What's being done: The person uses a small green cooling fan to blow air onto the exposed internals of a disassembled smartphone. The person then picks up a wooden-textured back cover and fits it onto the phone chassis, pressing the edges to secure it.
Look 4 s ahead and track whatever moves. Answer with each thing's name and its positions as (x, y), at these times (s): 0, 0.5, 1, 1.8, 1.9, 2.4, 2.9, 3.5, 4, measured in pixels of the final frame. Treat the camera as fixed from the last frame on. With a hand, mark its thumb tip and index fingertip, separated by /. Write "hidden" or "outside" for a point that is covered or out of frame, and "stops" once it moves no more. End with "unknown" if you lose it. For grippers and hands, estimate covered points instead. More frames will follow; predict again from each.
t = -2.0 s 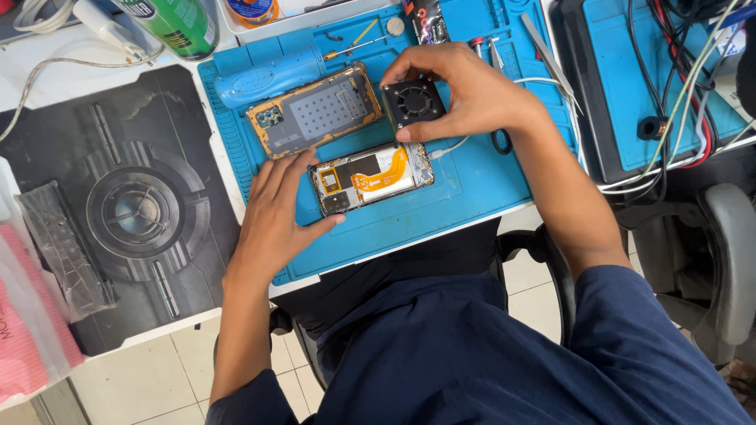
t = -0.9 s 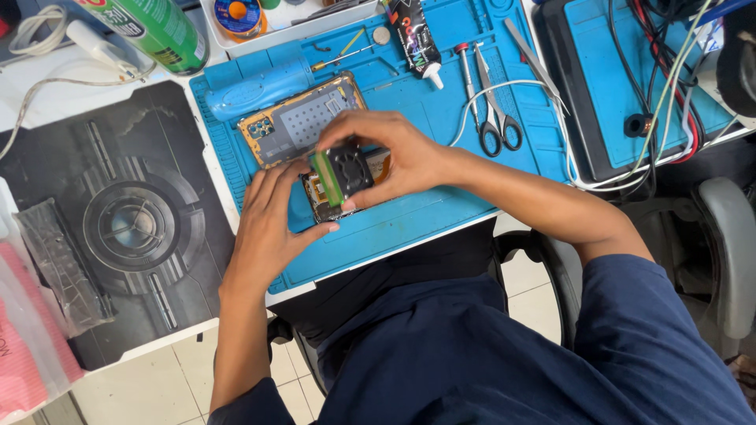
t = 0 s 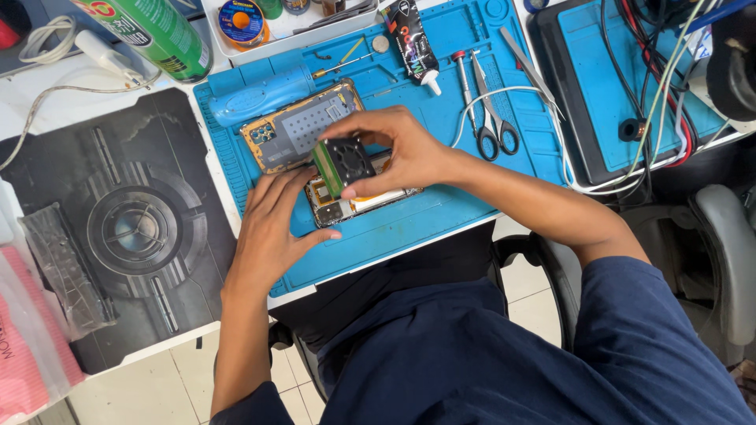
small green and black cooling fan: (344, 163) (366, 137) (374, 125) (345, 184) (345, 183) (372, 163) (391, 121) (365, 177) (352, 166)
right hand: (349, 196)/(323, 140) (355, 176)/(334, 116) (359, 159)/(345, 106) (354, 221)/(323, 158) (354, 221)/(322, 159) (367, 199)/(337, 148) (376, 158)/(362, 101) (367, 211)/(337, 163) (354, 202)/(335, 135)

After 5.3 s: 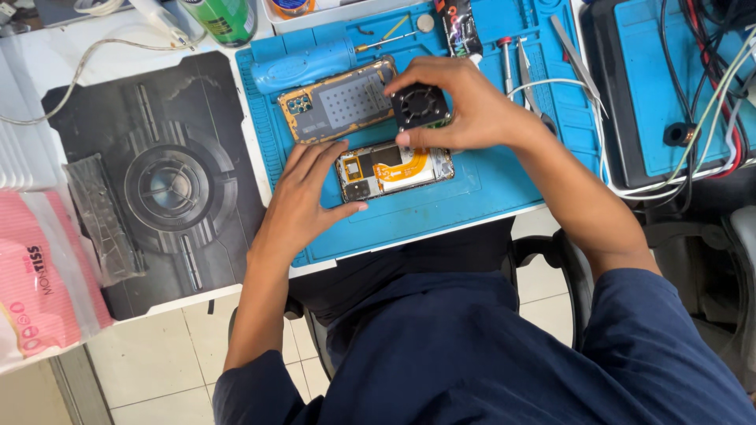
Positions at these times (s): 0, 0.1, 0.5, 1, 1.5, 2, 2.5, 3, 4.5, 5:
small green and black cooling fan: (419, 106) (417, 115) (382, 162) (417, 117) (402, 165) (463, 143) (405, 178) (444, 161) (485, 167) (380, 204)
left hand: (364, 212)/(345, 144) (365, 211)/(345, 143) (366, 214)/(344, 144) (366, 215)/(345, 145) (366, 217)/(343, 141) (354, 218)/(332, 155) stops
right hand: (402, 146)/(390, 97) (400, 153)/(385, 104) (384, 195)/(361, 140) (402, 158)/(387, 94) (401, 213)/(377, 141) (445, 178)/(451, 115) (401, 217)/(388, 157) (432, 194)/(434, 132) (472, 202)/(476, 136) (377, 241)/(363, 174)

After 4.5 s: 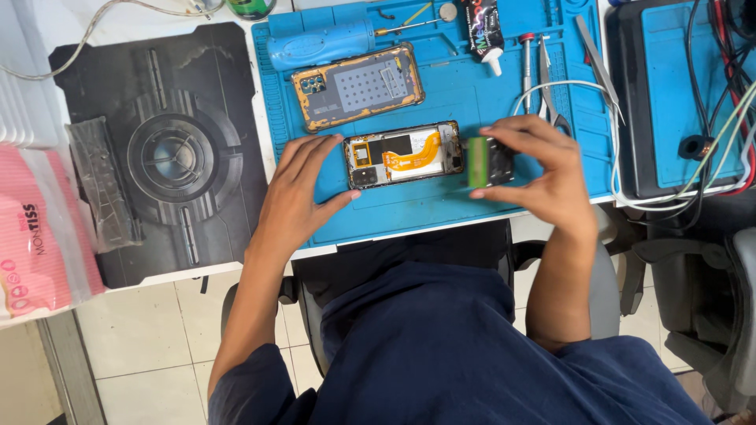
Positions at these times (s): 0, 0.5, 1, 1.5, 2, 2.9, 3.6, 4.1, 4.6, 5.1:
small green and black cooling fan: (489, 163) (380, 190) (461, 117) (489, 135) (483, 138) (479, 141) (473, 142) (470, 143) (472, 141) (480, 142)
left hand: (358, 196)/(338, 136) (356, 197)/(338, 136) (358, 197)/(338, 137) (370, 208)/(377, 180) (373, 215)/(387, 188) (370, 221)/(381, 188) (370, 221)/(381, 194) (369, 219)/(381, 192) (381, 229)/(401, 181) (391, 227)/(411, 180)
right hand: (473, 196)/(483, 130) (374, 227)/(365, 158) (439, 153)/(454, 82) (469, 174)/(481, 101) (462, 175)/(475, 103) (459, 177)/(470, 108) (454, 177)/(464, 109) (450, 177)/(461, 110) (452, 177)/(463, 109) (459, 180)/(474, 109)

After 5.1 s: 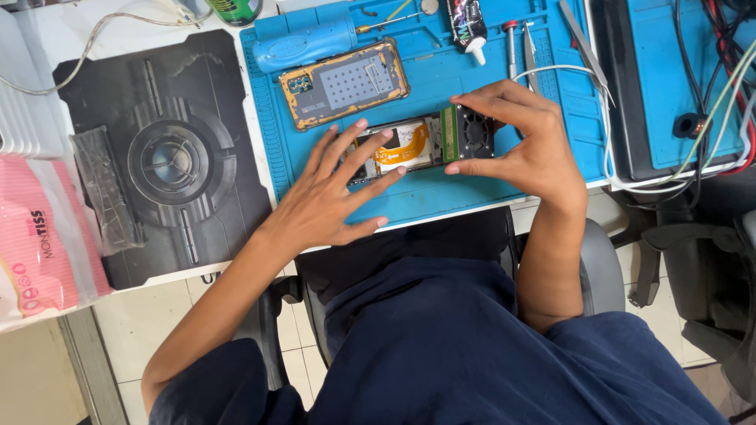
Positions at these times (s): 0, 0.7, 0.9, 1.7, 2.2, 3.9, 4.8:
small green and black cooling fan: (467, 133) (468, 134) (467, 134) (465, 134) (420, 149) (406, 153) (416, 145)
left hand: (386, 223)/(402, 175) (391, 219)/(399, 178) (396, 220)/(412, 174) (404, 216)/(422, 160) (360, 202)/(321, 107) (365, 194)/(347, 125) unknown
right hand: (448, 173)/(458, 101) (449, 174)/(458, 102) (447, 173)/(456, 101) (444, 172)/(453, 103) (406, 189)/(401, 120) (389, 195)/(389, 119) (397, 188)/(399, 111)

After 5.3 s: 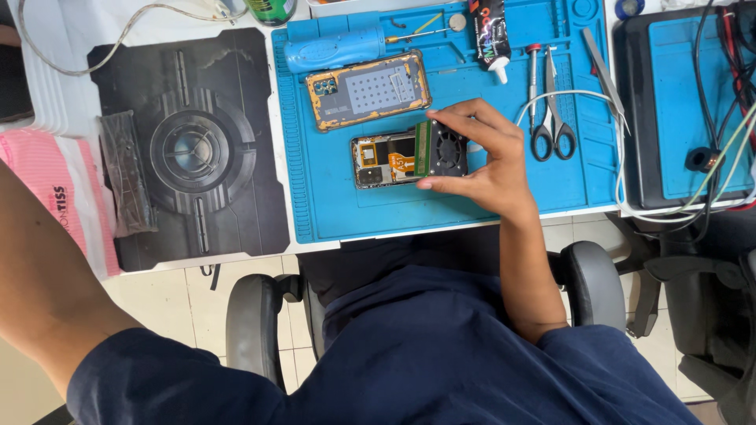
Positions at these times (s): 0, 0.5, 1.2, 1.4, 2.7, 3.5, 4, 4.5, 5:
small green and black cooling fan: (441, 150) (451, 150) (455, 145) (454, 146) (418, 169) (497, 138) (438, 164) (426, 144) (407, 161)
right hand: (418, 189)/(432, 113) (427, 189)/(443, 114) (432, 182)/(449, 110) (430, 183)/(448, 110) (400, 205)/(409, 133) (469, 169)/(499, 102) (417, 200)/(427, 136) (405, 178)/(423, 110) (392, 195)/(402, 131)

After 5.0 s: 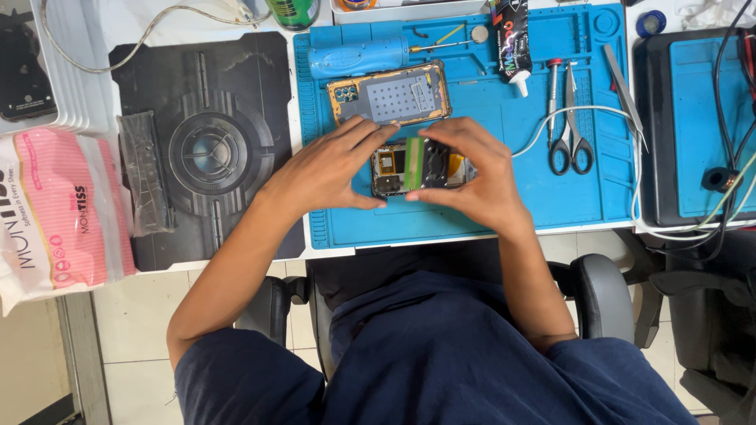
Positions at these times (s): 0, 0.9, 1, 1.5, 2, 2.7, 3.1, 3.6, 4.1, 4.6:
small green and black cooling fan: (426, 164) (482, 134) (499, 132) (479, 171) (402, 190) (458, 150) (404, 183) (474, 139) (420, 173) (456, 151)
right hand: (408, 198)/(423, 134) (455, 156)/(486, 106) (473, 151)/(505, 103) (455, 199)/(474, 144) (386, 226)/(394, 159) (432, 179)/(458, 118) (386, 220)/(397, 152) (447, 163)/(476, 105) (401, 206)/(417, 144) (432, 180)/(454, 123)

